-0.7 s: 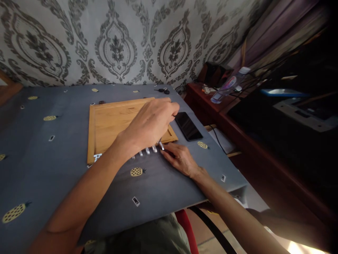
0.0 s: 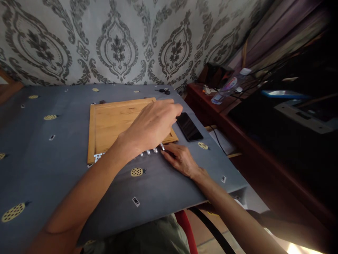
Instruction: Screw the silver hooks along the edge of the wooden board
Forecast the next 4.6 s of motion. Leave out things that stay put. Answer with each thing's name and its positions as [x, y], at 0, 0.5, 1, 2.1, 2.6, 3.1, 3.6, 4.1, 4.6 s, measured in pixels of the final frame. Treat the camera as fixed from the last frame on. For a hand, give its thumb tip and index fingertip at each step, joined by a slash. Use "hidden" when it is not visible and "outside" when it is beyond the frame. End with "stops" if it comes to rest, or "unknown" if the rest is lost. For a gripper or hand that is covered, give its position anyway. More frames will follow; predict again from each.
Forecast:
left hand: [173, 116]/[173, 123] [173, 116]/[172, 123] [173, 118]/[171, 122] [175, 119]/[171, 123] [175, 119]/[173, 127] [177, 118]/[170, 129] [178, 121]/[169, 124] [176, 121]/[171, 129] [173, 118]/[171, 127]

